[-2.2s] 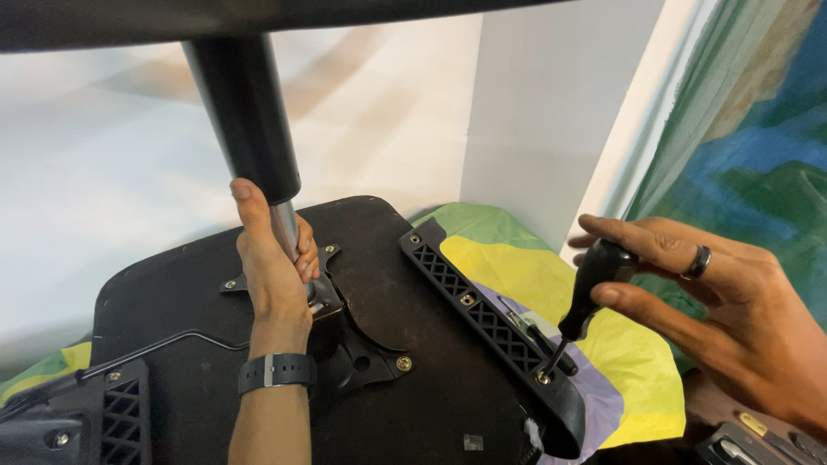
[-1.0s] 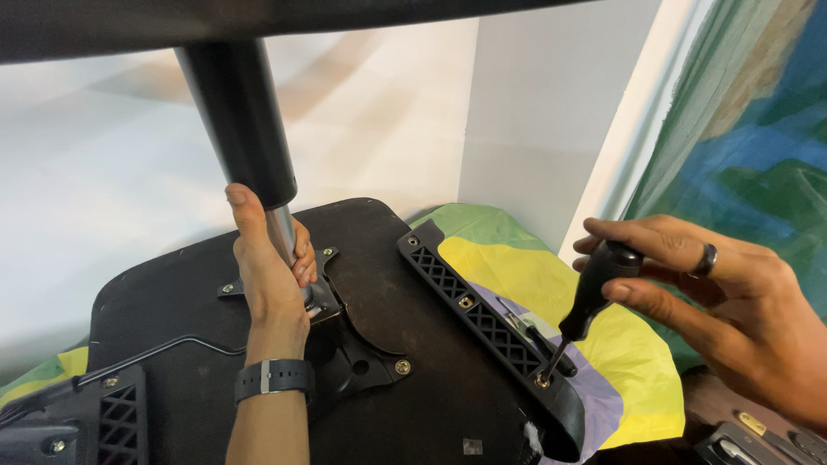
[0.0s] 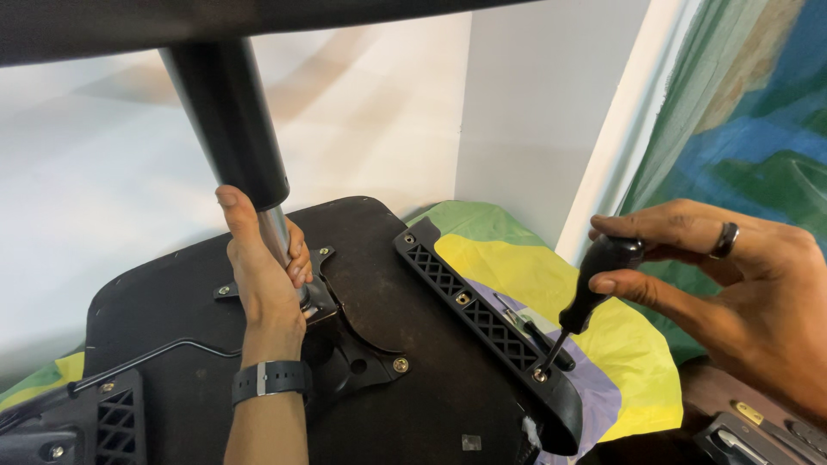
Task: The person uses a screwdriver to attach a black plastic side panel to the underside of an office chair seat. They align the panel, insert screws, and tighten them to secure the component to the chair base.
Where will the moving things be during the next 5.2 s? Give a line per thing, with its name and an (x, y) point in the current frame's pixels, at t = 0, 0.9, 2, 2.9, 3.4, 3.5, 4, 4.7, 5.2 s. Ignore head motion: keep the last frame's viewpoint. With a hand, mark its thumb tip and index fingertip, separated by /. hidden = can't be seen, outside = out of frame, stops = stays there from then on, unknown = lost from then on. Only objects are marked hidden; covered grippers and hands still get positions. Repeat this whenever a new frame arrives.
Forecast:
right hand: (609, 290)/(599, 227) (613, 290)/(602, 233) (625, 307)/(580, 267) (630, 289)/(589, 243) (613, 296)/(591, 248) (617, 293)/(594, 242) (635, 288)/(601, 242) (618, 290)/(589, 243) (633, 284)/(589, 242)

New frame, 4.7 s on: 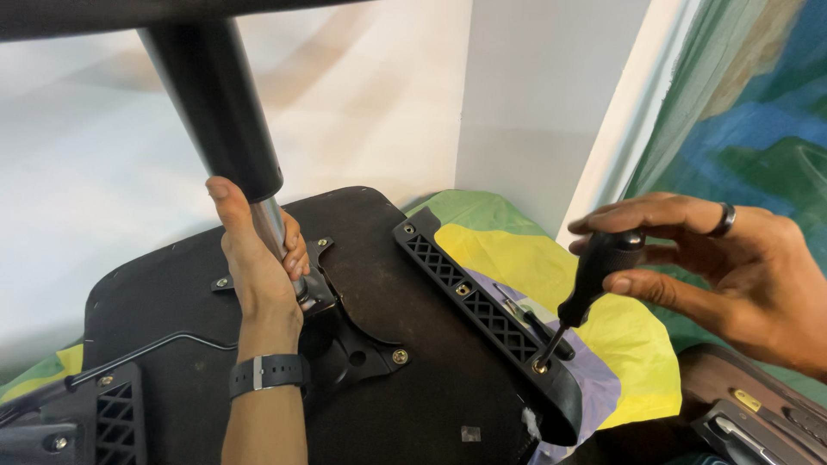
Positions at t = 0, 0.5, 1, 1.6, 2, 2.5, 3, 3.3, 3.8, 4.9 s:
black-handled screwdriver: (585, 289) (588, 288) (595, 280) (592, 282) (589, 289) (657, 220) (608, 279) (586, 306) (557, 341) (558, 308)
left hand: (211, 194)/(283, 245) (213, 193)/(282, 245) (211, 193)/(283, 244) (212, 192)/(284, 243) (211, 193)/(285, 243) (210, 190)/(282, 241) (193, 187)/(268, 241) (175, 201)/(259, 245) (255, 214)/(252, 261) (302, 208)/(269, 252)
right hand: (620, 283)/(591, 235) (635, 277)/(591, 234) (643, 267)/(600, 228) (639, 270)/(595, 236) (624, 287)/(589, 240) (655, 184)/(606, 163) (425, 260)/(455, 259) (430, 230)/(430, 263) (425, 232)/(440, 260) (484, 246)/(495, 286)

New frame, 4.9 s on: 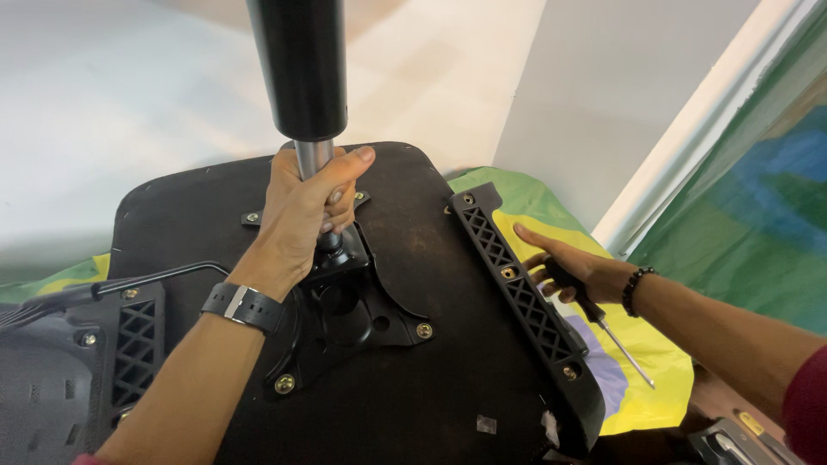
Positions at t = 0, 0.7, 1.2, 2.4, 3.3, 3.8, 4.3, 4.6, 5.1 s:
black-handled screwdriver: (592, 310) (619, 366) (637, 401) (541, 200) (511, 234) (510, 246) (506, 243) (519, 256) (527, 257)
left hand: (367, 156)/(328, 197) (371, 154)/(332, 193) (373, 157)/(334, 195) (376, 157)/(333, 195) (375, 155)/(332, 194) (377, 157)/(333, 196) (371, 157)/(327, 195) (374, 163)/(331, 198) (374, 193)/(339, 229)
right hand: (526, 234)/(528, 276) (550, 334)/(552, 333) (549, 321)/(547, 329) (477, 195)/(482, 187) (463, 188)/(467, 210) (449, 195)/(461, 217) (455, 191)/(461, 222) (451, 196)/(457, 219) (462, 198)/(467, 224)

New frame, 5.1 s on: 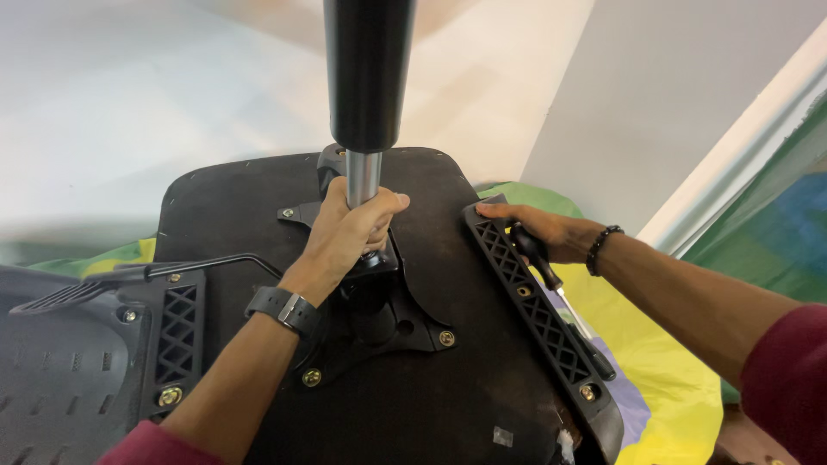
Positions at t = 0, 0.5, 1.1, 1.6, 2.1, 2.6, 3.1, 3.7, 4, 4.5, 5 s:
black-handled screwdriver: (545, 269) (589, 204) (558, 135) (531, 134) (526, 148) (522, 153) (522, 155) (537, 162) (535, 155) (539, 152) (535, 158)
left hand: (403, 196)/(368, 229) (404, 198)/(369, 225) (401, 197)/(366, 224) (404, 199)/(365, 225) (406, 199)/(369, 225) (409, 201)/(371, 226) (411, 202)/(381, 222) (415, 201)/(380, 224) (415, 200)/(382, 220) stops
right hand: (484, 207)/(487, 233) (542, 142)/(565, 166) (564, 102)/(594, 80) (520, 113)/(546, 98) (515, 128)/(541, 117) (505, 164)/(523, 131) (519, 167)/(547, 143) (535, 170)/(573, 142) (540, 177)/(549, 151) (547, 177)/(545, 146) (540, 176)/(557, 151)

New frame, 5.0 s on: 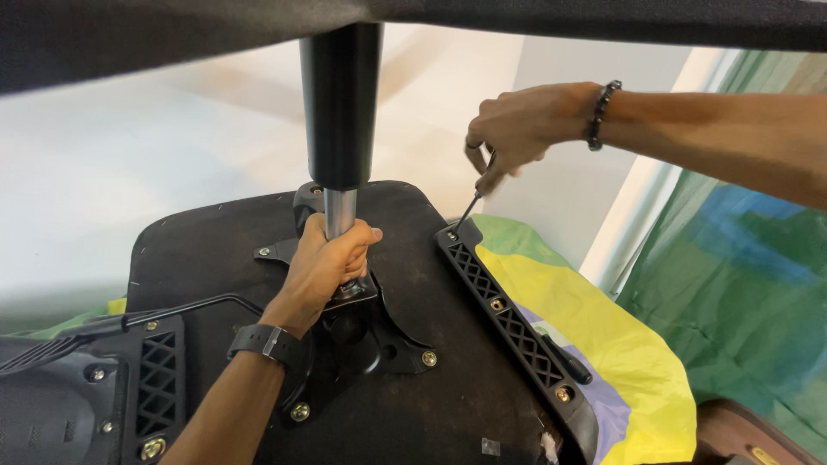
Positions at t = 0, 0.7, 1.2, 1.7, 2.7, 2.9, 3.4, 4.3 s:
right hand: (493, 194)/(504, 171) (480, 187)/(492, 169) (489, 203)/(493, 173) (484, 201)/(503, 183) (491, 201)/(510, 179) (507, 202)/(494, 179) (495, 202)/(493, 187) (493, 203)/(493, 186)

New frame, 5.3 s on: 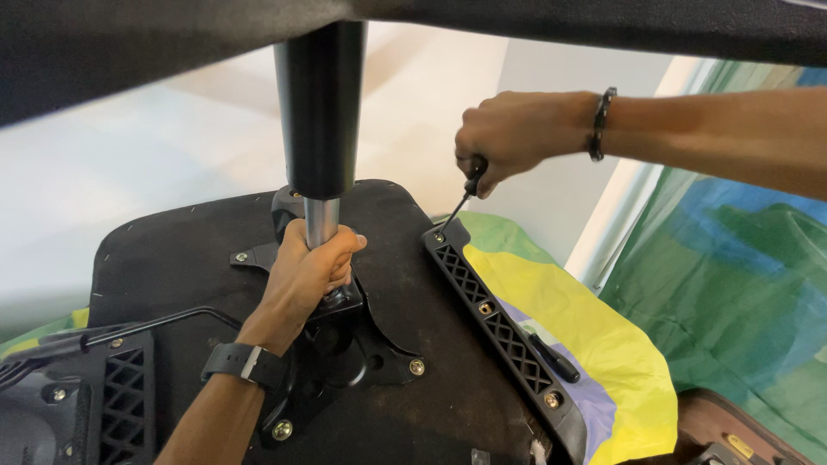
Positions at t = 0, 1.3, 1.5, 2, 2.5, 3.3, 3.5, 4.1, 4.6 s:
black-handled screwdriver: (476, 176) (464, 174) (466, 178) (462, 182) (469, 183) (460, 177) (457, 177) (453, 183) (453, 188)
left hand: (360, 237)/(342, 257) (359, 239)/(328, 265) (360, 222)/(330, 259) (330, 203)/(324, 269) (318, 200)/(317, 267) (309, 202)/(315, 267) stops
right hand: (482, 198)/(497, 181) (469, 194)/(464, 182) (474, 197)/(468, 185) (471, 191)/(469, 181) (468, 206)/(473, 192) (467, 197)/(457, 184) (465, 196)/(457, 182) (453, 194)/(457, 184) (455, 203)/(469, 184)

